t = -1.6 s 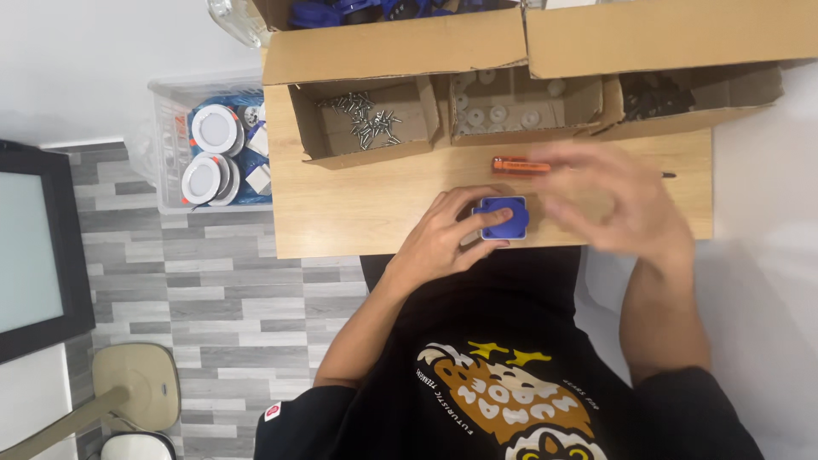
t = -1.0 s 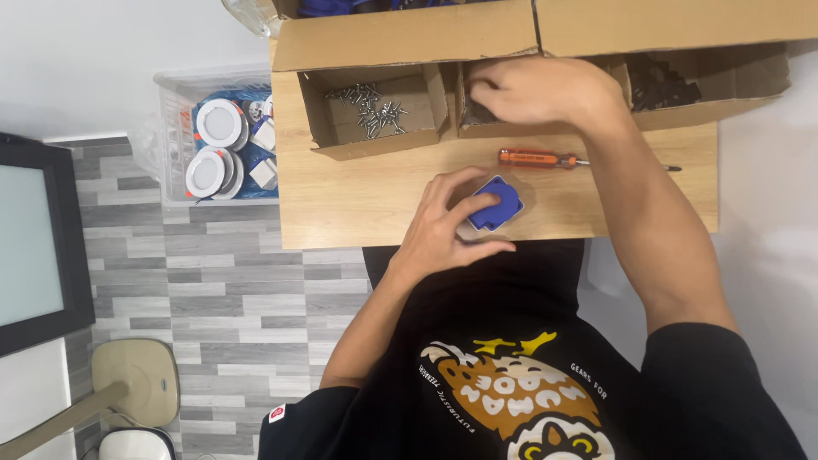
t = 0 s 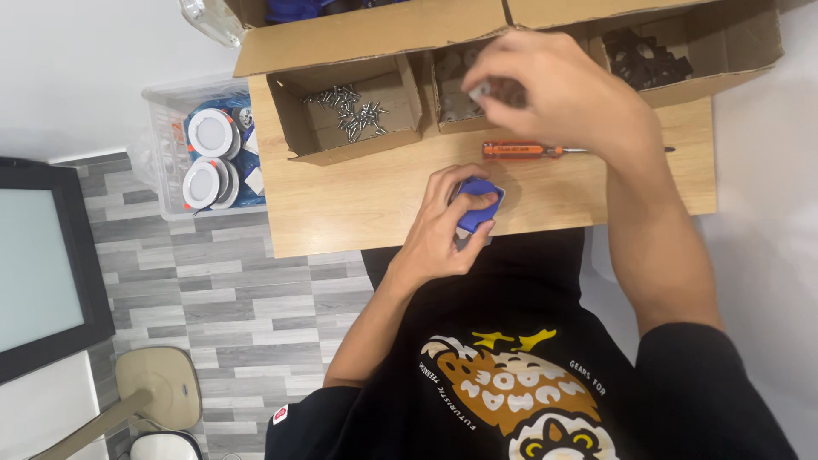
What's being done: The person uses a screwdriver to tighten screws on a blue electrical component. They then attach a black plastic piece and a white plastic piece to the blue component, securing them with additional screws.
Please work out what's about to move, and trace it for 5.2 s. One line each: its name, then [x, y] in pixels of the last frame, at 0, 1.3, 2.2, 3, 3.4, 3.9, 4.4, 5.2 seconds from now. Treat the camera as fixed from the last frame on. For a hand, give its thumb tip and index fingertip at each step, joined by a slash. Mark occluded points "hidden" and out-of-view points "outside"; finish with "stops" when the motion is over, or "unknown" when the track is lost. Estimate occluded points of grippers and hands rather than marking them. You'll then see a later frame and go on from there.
blue and white electrical socket: [478, 204] [475, 209] [477, 222] [471, 231] [486, 234] [483, 220] [482, 217] [476, 209]
orange-handled screwdriver: [562, 151] [562, 151] [562, 151] [562, 151] [562, 151] [560, 150] [588, 152] [410, 84]
round white plastic piece: [479, 91] [509, 221] [505, 220] [504, 228] hidden hidden hidden hidden
left hand: [493, 220]/[491, 200] [495, 233]/[469, 192] [496, 241]/[469, 216] [487, 252]/[464, 233] [492, 247]/[483, 248] [499, 236]/[487, 207] [503, 242]/[484, 204] [498, 228]/[485, 190]
right hand: [485, 98]/[468, 91] [511, 229]/[512, 216] [506, 224]/[508, 211] [512, 252]/[512, 221] [528, 210]/[509, 229] [516, 170]/[531, 138] [561, 167]/[577, 141] [418, 101]/[448, 85]

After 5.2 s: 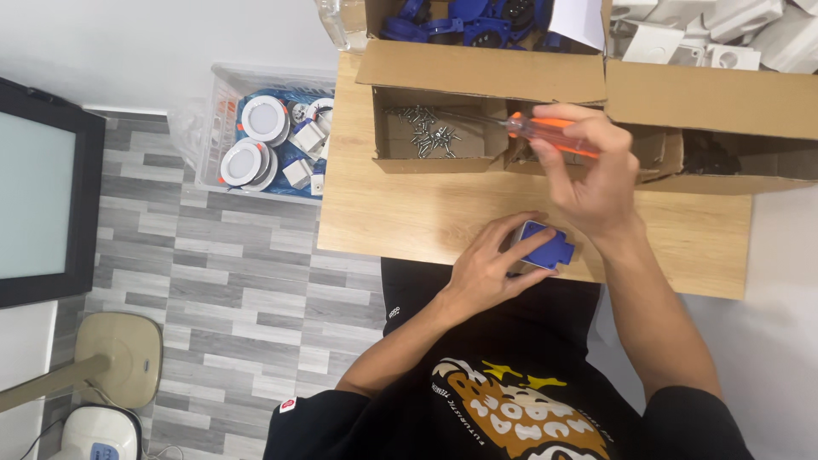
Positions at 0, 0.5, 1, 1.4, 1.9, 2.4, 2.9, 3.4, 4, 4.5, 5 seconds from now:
orange-handled screwdriver: [514, 124] [498, 122] [513, 121] [555, 132] [654, 194] [640, 223] [642, 231] [637, 237] [684, 265] [684, 260] [657, 248]
small silver screw: hidden hidden hidden [458, 118] [488, 177] [480, 218] [484, 223] [499, 228] [563, 268] [582, 252] [582, 249]
left hand: [554, 268]/[554, 231] [554, 267]/[554, 227] [555, 269]/[555, 227] [557, 276]/[551, 228] [465, 218]/[461, 193] [484, 225]/[484, 205] [487, 227]/[488, 217] [496, 230]/[500, 219] [553, 286]/[567, 255] [564, 264]/[571, 240] [557, 272]/[569, 238]
right hand: [530, 139]/[567, 132] [513, 132]/[542, 124] [529, 133]/[561, 127] [599, 147]/[646, 138] [746, 213]/[810, 198] [733, 238]/[796, 221] [732, 251]/[798, 227] [719, 260]/[782, 234] [793, 276]/[752, 223] [767, 276]/[745, 227] [728, 263]/[815, 206]

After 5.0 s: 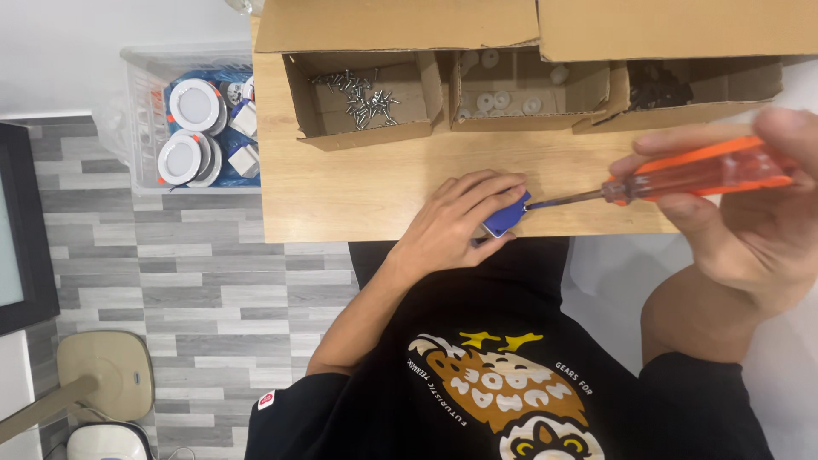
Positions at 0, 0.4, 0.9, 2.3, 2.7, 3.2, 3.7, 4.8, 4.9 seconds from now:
orange-handled screwdriver: [607, 193] [601, 187] [601, 194] [595, 195] [594, 203] [593, 201] [590, 204] stops
small silver screw: [525, 207] [529, 205] [535, 202] [536, 204] [544, 203] [540, 205] [543, 206] [553, 206] [558, 206]
left hand: [515, 230]/[522, 192] [526, 248]/[520, 194] stops
right hand: [680, 200]/[766, 125] [610, 198]/[730, 111] [658, 212]/[723, 128] [564, 217]/[671, 144] [620, 227]/[663, 167] [575, 230]/[659, 156] [594, 233]/[650, 177] [551, 241]/[624, 161] [596, 245]/[615, 177]

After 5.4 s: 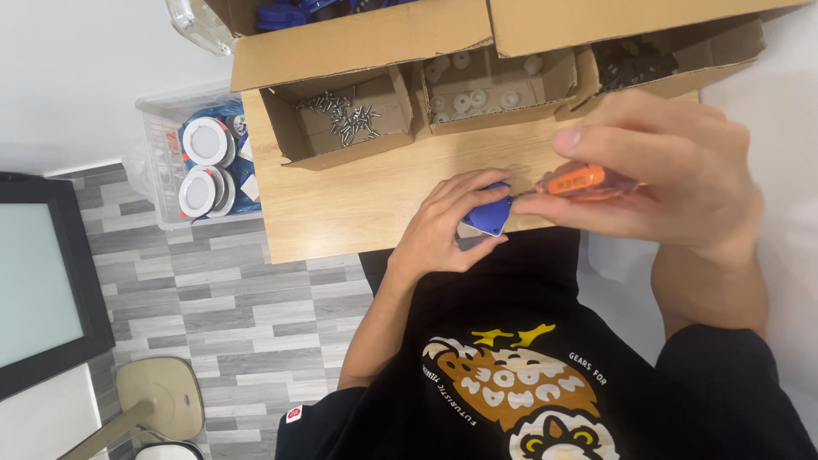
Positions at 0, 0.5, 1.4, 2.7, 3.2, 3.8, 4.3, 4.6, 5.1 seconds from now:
blue and white electrical socket: [487, 212] [487, 212] [487, 213] [475, 217] [475, 213] [466, 217] stops
orange-handled screwdriver: [541, 188] [540, 202] [538, 194] [504, 117] [367, 100] [469, 125] [562, 177] [564, 187] [581, 194]
small silver screw: hidden hidden hidden hidden hidden [327, 121] [387, 184] [398, 198] [409, 205]
left hand: [510, 236]/[508, 194] [509, 236]/[507, 195] [509, 237]/[507, 195] [495, 243]/[495, 197] [499, 241]/[488, 181] [455, 228]/[448, 179] [381, 201]/[378, 170] [401, 206]/[401, 185] [412, 211]/[410, 199]
right hand: [519, 211]/[565, 150] [582, 220]/[563, 184] [554, 217]/[565, 163] [576, 111]/[595, 92] [392, 108]/[406, 84] [531, 135]/[584, 104] [660, 189]/[706, 147] [660, 194]/[701, 158] [684, 204]/[727, 157]

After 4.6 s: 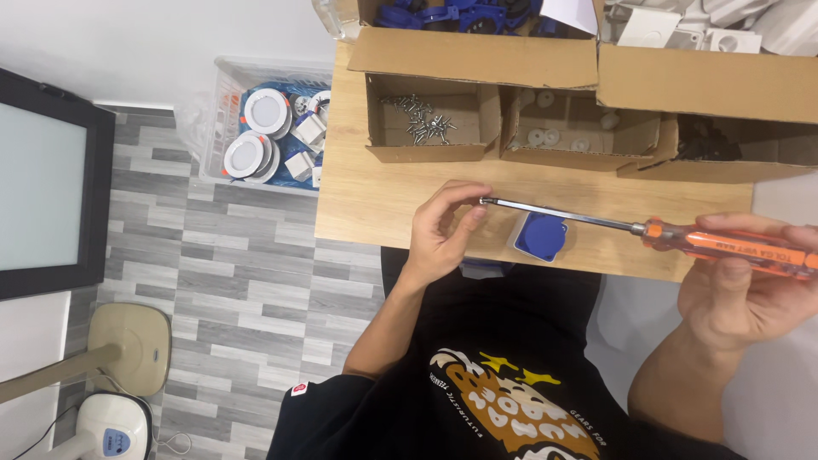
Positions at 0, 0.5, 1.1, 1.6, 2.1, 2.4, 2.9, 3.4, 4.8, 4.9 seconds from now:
orange-handled screwdriver: [642, 230] [655, 241] [660, 252] [701, 278] [684, 249] [661, 243] [639, 239] [622, 256] [632, 243] [635, 245]
small silver screw: [482, 201] [488, 211] [498, 219] [555, 260] [587, 240] [582, 237] [582, 236] [574, 240] [588, 236] [587, 235]
left hand: [483, 209]/[488, 190] [489, 216]/[492, 205] [498, 222]/[503, 214] [548, 265]/[563, 228] [538, 256]/[559, 222] stops
right hand: [738, 257]/[789, 232] [755, 272]/[815, 236] [763, 282]/outside outside/[796, 249] [767, 273]/outside [728, 268]/outside [645, 256]/[760, 204] [709, 259]/[633, 254] [628, 274]/[703, 226] [691, 276]/[720, 240]

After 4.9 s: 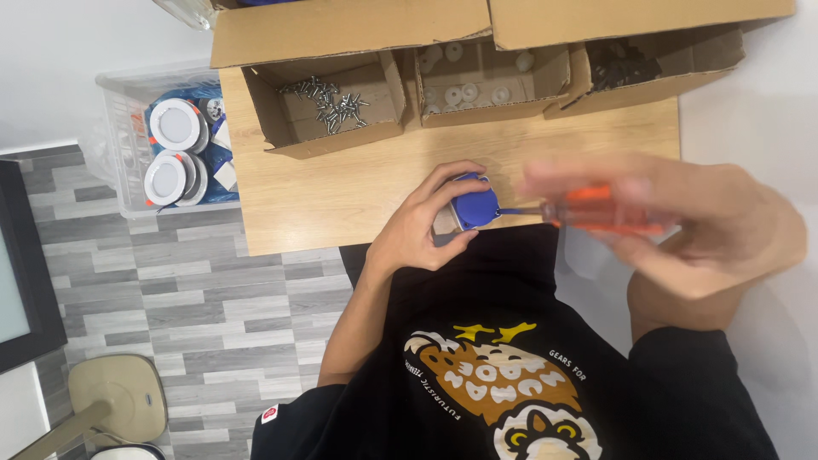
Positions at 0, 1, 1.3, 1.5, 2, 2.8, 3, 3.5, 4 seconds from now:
right hand: [612, 227]/[618, 198] [573, 246]/[605, 192] [519, 250]/[601, 174] [554, 263]/[583, 202] [534, 234]/[594, 189] [543, 241]/[586, 206] [525, 227]/[590, 180] [607, 246]/[577, 233] [619, 220]/[602, 209]

